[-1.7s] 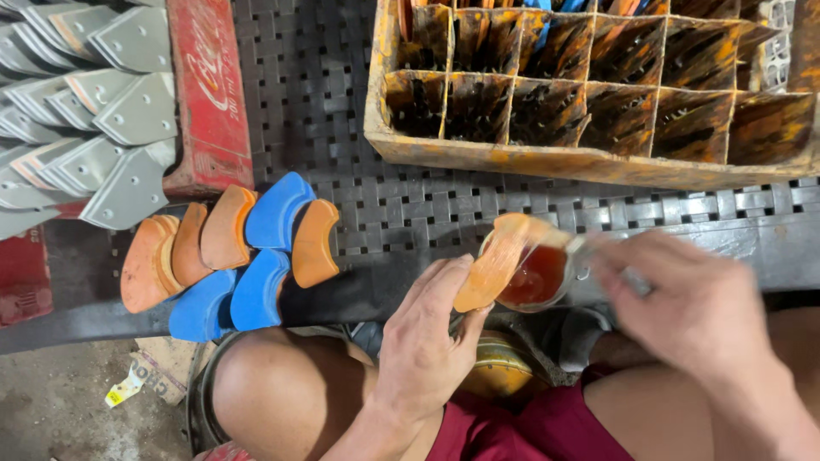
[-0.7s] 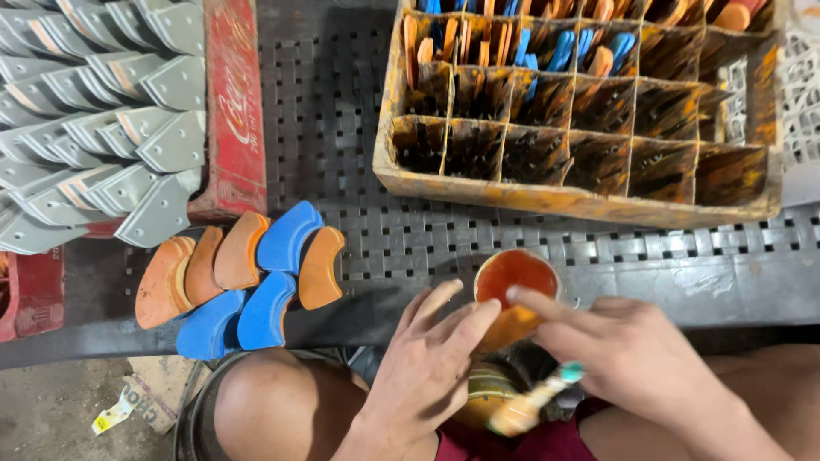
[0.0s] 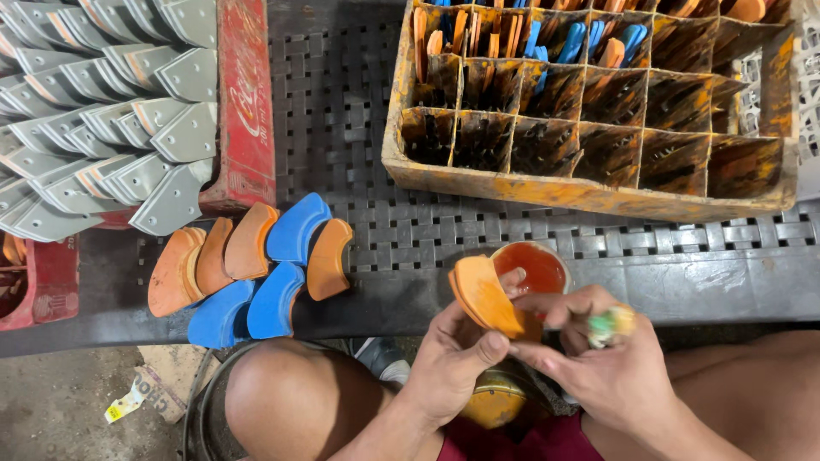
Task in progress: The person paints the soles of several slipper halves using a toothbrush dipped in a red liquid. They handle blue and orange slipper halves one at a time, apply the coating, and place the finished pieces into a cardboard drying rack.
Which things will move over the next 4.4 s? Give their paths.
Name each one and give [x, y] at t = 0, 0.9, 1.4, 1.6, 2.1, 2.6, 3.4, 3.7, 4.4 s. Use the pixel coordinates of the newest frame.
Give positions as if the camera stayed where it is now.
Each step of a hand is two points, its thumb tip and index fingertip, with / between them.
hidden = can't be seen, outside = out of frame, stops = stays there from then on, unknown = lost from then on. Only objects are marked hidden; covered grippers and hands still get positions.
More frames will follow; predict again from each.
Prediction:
green and white toothbrush: [605, 328] [584, 272] [574, 318] [599, 317] [611, 276] [562, 314] [614, 266] [617, 269] [637, 262]
pair of orange slipper halves: [492, 302] [518, 334] [509, 329] [515, 324] [518, 291] [510, 282] [523, 296] [523, 291] [508, 289]
left hand: [501, 341]/[512, 290] [496, 367]/[534, 360] [489, 366]/[530, 351] [495, 365]/[533, 354] [512, 333]/[488, 294] [506, 322]/[484, 282] [507, 332]/[497, 292] [511, 329]/[495, 290] [499, 325]/[481, 289]
right hand: [530, 355]/[560, 326] [581, 291]/[590, 278] [577, 319]/[576, 301] [591, 311]/[589, 294] [617, 286]/[626, 265] [572, 318]/[577, 300] [609, 285]/[622, 271] [613, 287]/[621, 272] [635, 281]/[648, 252]

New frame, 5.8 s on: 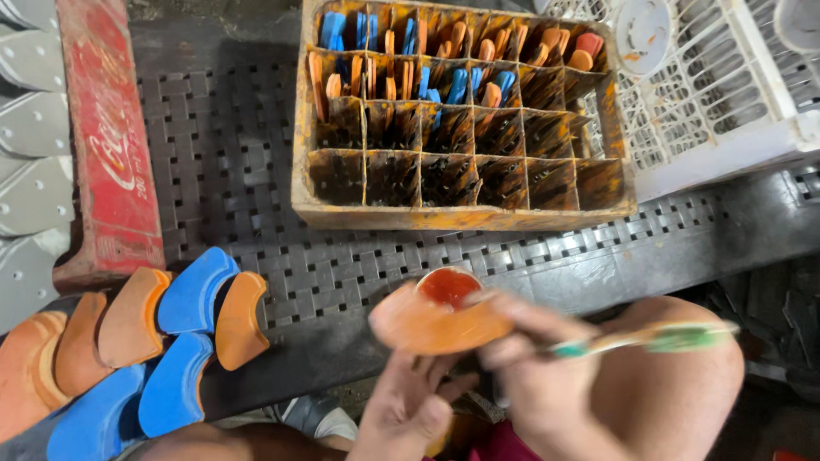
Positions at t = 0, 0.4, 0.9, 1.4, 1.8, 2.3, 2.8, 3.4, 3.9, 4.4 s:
green and white toothbrush: [602, 343] [721, 58] [633, 18] [565, 38] [545, 48] [397, 168] [245, 341] [393, 318] [535, 278] [481, 318]
pair of orange slipper halves: [439, 325] [590, 82] [554, 70] [544, 67] [537, 73] [525, 83] stops
pair of orange slipper halves: [240, 320] [240, 320] [240, 320] [240, 320] [240, 320] [240, 320] [250, 317] [332, 303] [440, 315] [441, 331]
left hand: [433, 398]/[427, 312] [473, 409]/[486, 381] [477, 417]/[482, 392] [478, 419]/[482, 398] [481, 416]/[484, 398] [487, 459]/[506, 431] outside [396, 410]/[390, 411] [404, 359]/[411, 342] [435, 366]/[421, 348]
right hand: [503, 339]/[512, 309] [619, 72]/[628, 52] [568, 47]/[578, 23] [534, 85]/[545, 76] [540, 85]/[547, 79] [379, 226]/[393, 198] [252, 379]/[290, 317] [369, 361]/[374, 308] [478, 307]/[478, 295] [435, 349]/[441, 277]

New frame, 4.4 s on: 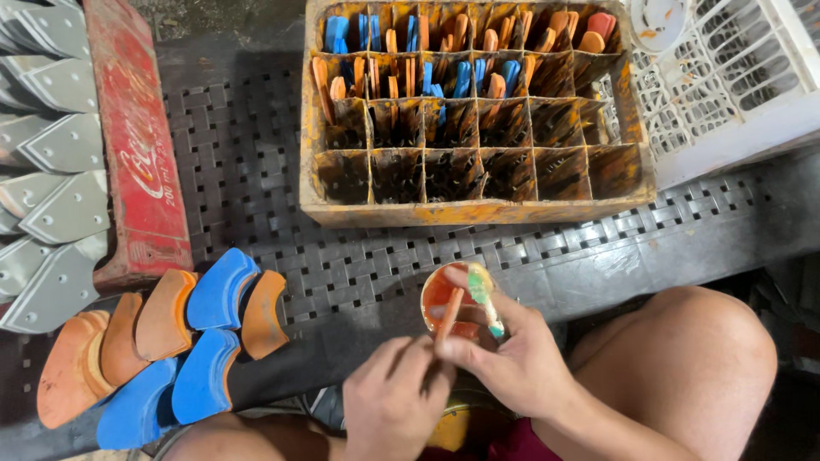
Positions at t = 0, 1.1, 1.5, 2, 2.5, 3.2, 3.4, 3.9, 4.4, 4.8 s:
green and white toothbrush: [489, 311] [529, 292] [506, 314] [551, 312] [482, 351] [498, 381] [493, 372] [476, 342] [508, 275] [542, 264]
pair of orange slipper halves: [447, 323] [462, 336] [385, 309] [371, 309] [365, 305] [362, 303] [371, 305] [420, 328] stops
left hand: [447, 359]/[431, 342] [471, 393]/[446, 357] [414, 367]/[383, 341] [407, 365]/[363, 334] [398, 363]/[352, 327] [389, 360]/[347, 327] [388, 362]/[360, 318] [402, 379]/[403, 326] [403, 384]/[404, 330] [430, 388]/[413, 332]
right hand: [444, 342]/[449, 272] [477, 327]/[466, 272] [520, 331]/[521, 305] [560, 334]/[569, 309] [502, 370]/[501, 358] [521, 382]/[510, 384] [721, 314]/[698, 289] [489, 341]/[476, 326] [512, 302]/[500, 278] [548, 279]/[546, 251]

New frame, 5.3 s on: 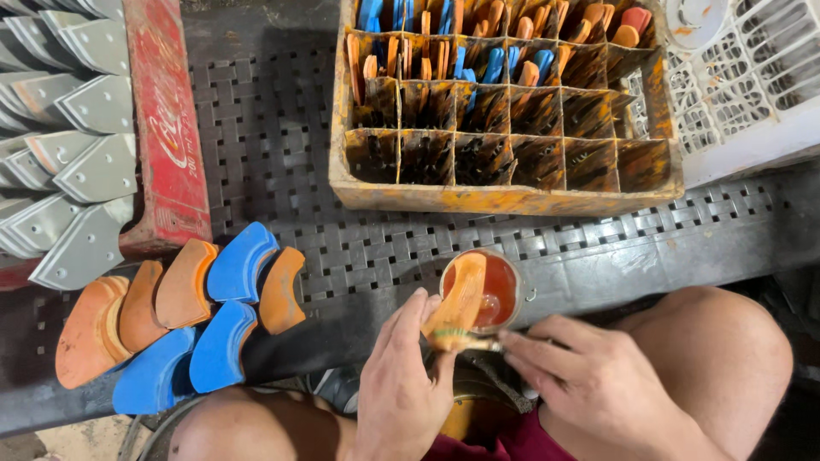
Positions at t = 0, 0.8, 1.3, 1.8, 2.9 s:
green and white toothbrush: [493, 344] [550, 277] [540, 301] [520, 382] [524, 322]
pair of orange slipper halves: [457, 301] [474, 307] [473, 314] [479, 331] [479, 348]
left hand: [454, 348]/[418, 291] [457, 352]/[443, 305] [450, 347]/[443, 303] [430, 362]/[457, 307] [466, 382]/[505, 365]
right hand: [523, 356]/[507, 332] [573, 294]/[564, 270] [569, 298]/[559, 272] [551, 351]/[544, 340] [542, 324]/[532, 311]

